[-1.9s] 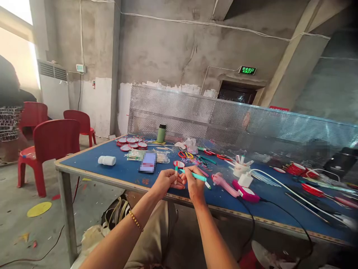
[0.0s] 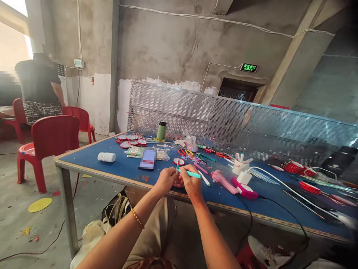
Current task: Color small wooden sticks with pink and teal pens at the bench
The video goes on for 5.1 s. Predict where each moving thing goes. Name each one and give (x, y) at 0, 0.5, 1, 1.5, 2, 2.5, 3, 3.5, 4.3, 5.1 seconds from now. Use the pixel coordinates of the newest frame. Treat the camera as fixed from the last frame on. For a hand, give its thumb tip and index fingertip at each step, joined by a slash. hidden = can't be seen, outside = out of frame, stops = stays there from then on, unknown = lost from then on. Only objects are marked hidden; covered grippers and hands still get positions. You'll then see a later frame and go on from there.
teal marker pen: (190, 173) (190, 174) (191, 174) (190, 174) (190, 174) (192, 174) (191, 174) (197, 174) (200, 174) (226, 169)
right hand: (181, 168)/(181, 173) (182, 168)/(181, 173) (182, 168)/(182, 173) (183, 168)/(182, 173) (182, 168)/(181, 173) (183, 168)/(182, 172) (182, 168)/(181, 173) (186, 166)/(185, 172) (187, 164)/(185, 169) (216, 166)/(213, 154)

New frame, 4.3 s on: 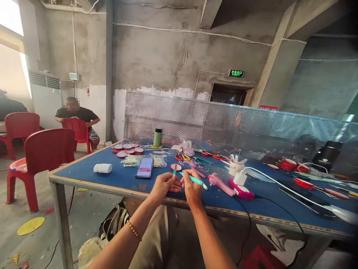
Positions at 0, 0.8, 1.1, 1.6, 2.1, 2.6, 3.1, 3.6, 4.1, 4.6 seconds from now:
teal marker pen: (193, 179) (218, 171) (202, 165) (197, 173) (199, 177) stops
pink marker pen: (199, 173) (199, 173) (199, 173) hidden hidden hidden (197, 164) (203, 176) (193, 178) (191, 178)
right hand: (183, 170)/(182, 175) (211, 169)/(208, 158) (201, 167)/(203, 172) (198, 175)/(199, 172) (199, 174)/(200, 172) (197, 169)/(197, 168) (196, 165)/(196, 165) (208, 177)/(201, 171) (183, 172)/(182, 175) (181, 173)/(182, 178)

